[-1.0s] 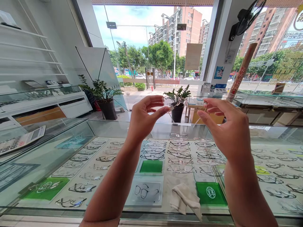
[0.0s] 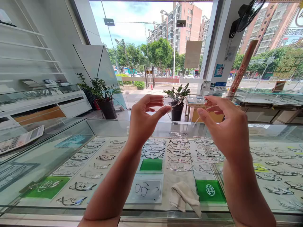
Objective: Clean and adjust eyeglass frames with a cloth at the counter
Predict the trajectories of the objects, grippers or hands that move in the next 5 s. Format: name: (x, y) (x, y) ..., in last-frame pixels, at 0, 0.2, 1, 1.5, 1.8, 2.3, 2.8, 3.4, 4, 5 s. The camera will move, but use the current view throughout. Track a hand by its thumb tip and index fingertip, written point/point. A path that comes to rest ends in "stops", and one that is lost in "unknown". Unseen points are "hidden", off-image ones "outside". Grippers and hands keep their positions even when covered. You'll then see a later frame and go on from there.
thin metal-frame eyeglasses: (185, 102) (184, 102) (186, 106) (186, 108) (186, 107) (180, 104) (181, 104) (184, 105) (182, 100) (178, 99)
left hand: (173, 107)/(164, 99) (173, 107)/(163, 100) (180, 110)/(168, 103) (182, 111)/(170, 104) (180, 112)/(170, 104) (169, 110)/(161, 102) (169, 110)/(162, 103) (175, 109)/(165, 102) (171, 106)/(164, 96) (171, 105)/(159, 95)
right hand: (200, 110)/(202, 98) (200, 110)/(202, 99) (197, 110)/(202, 100) (197, 112)/(201, 101) (197, 111)/(203, 100) (192, 112)/(197, 101) (193, 111)/(198, 100) (196, 110)/(200, 101) (194, 106)/(199, 93) (189, 107)/(193, 95)

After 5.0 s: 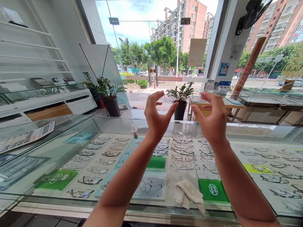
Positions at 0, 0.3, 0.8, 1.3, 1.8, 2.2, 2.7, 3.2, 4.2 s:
thin metal-frame eyeglasses: (183, 98) (181, 96) (180, 98) (184, 100) (191, 111) (191, 112) (191, 116) (191, 116) (186, 112)
left hand: (176, 103)/(164, 93) (174, 103)/(161, 91) (176, 105)/(164, 91) (180, 107)/(170, 93) (191, 119)/(186, 102) (191, 122)/(186, 103) (188, 119)/(184, 101) (188, 119)/(185, 99) (185, 113)/(183, 116)
right hand: (195, 106)/(199, 94) (203, 102)/(201, 93) (206, 99)/(199, 97) (202, 103)/(200, 99) (206, 101)/(197, 104) (206, 100)/(194, 104) (196, 117)/(195, 118) (194, 118)/(194, 118) (187, 121)/(182, 115)

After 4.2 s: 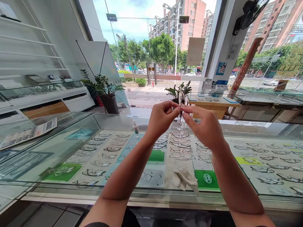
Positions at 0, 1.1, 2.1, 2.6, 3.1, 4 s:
thin metal-frame eyeglasses: (181, 107) (156, 155) (157, 155) (158, 155) (160, 156) (160, 156)
left hand: (182, 108)/(180, 112) (151, 151)/(151, 153) (152, 152)/(152, 154) (153, 147)/(153, 149) unknown
right hand: (183, 115)/(178, 110) (192, 126)/(192, 129) (192, 126)/(191, 129) (192, 126)/(191, 130) (193, 125)/(192, 131) (193, 123)/(191, 127)

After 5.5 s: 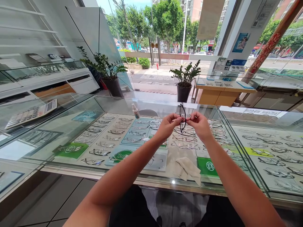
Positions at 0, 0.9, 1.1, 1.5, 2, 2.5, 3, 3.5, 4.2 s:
black round-frame eyeglasses: (182, 118) (181, 117) (180, 117) (180, 117) (181, 116) (176, 118) (174, 115) (185, 118) (177, 113)
left hand: (183, 118)/(181, 120) (182, 116)/(180, 119) (181, 116)/(180, 118) (181, 116)/(180, 118) (182, 117)/(179, 119) (176, 118)/(174, 120) (174, 115)/(171, 117) (185, 121)/(182, 123) (178, 114)/(174, 116)
right hand: (185, 121)/(192, 120) (188, 121)/(190, 125) (188, 122)/(188, 126) (188, 122)/(188, 125) (183, 119)/(184, 122) (189, 119)/(190, 122) (203, 111)/(204, 114) (187, 116)/(187, 116) (192, 116)/(194, 109)

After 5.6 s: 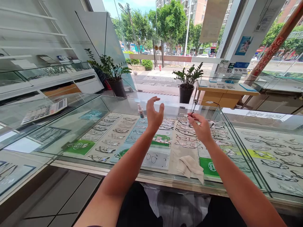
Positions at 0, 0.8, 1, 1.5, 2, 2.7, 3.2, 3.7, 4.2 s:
black round-frame eyeglasses: (194, 113) (198, 111) (197, 111) (194, 113) (183, 120) (191, 114) (194, 113) (192, 114) (194, 112)
small spray bottle: (141, 112) (141, 107) (154, 105) (171, 116) (173, 121) (150, 111) (141, 106) (138, 109) hidden
left hand: (163, 105)/(160, 101) (150, 104)/(147, 103) (152, 97)/(155, 104) (168, 103)/(174, 119) (178, 111)/(178, 122) (185, 119)/(177, 127) (145, 107)/(144, 106) (144, 112)/(141, 111) (152, 105)/(146, 99)
right hand: (189, 117)/(186, 115) (195, 114)/(190, 112) (194, 114)/(190, 113) (192, 115)/(185, 117) (184, 121)/(177, 124) (192, 114)/(186, 116) (197, 112)/(190, 114) (197, 112)/(189, 115) (200, 110)/(192, 113)

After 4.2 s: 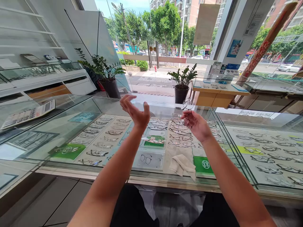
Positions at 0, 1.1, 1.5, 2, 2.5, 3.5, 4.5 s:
black round-frame eyeglasses: (186, 112) (193, 110) (195, 110) (188, 111) (181, 115) (176, 119) (176, 118)
beige cleaning cloth: (182, 166) (185, 165) (177, 134) (174, 121) (169, 121) (167, 119) (169, 121)
left hand: (145, 106)/(138, 100) (189, 162)/(186, 163) (181, 121)/(180, 125) (175, 113)/(174, 113) (172, 110)/(171, 114) (167, 105)/(167, 112) (175, 115)/(175, 115)
right hand: (192, 110)/(184, 113) (197, 107)/(190, 109) (199, 106)/(192, 108) (195, 109)/(187, 112) (185, 115)/(178, 119) (180, 120)/(173, 126) (180, 120)/(174, 125)

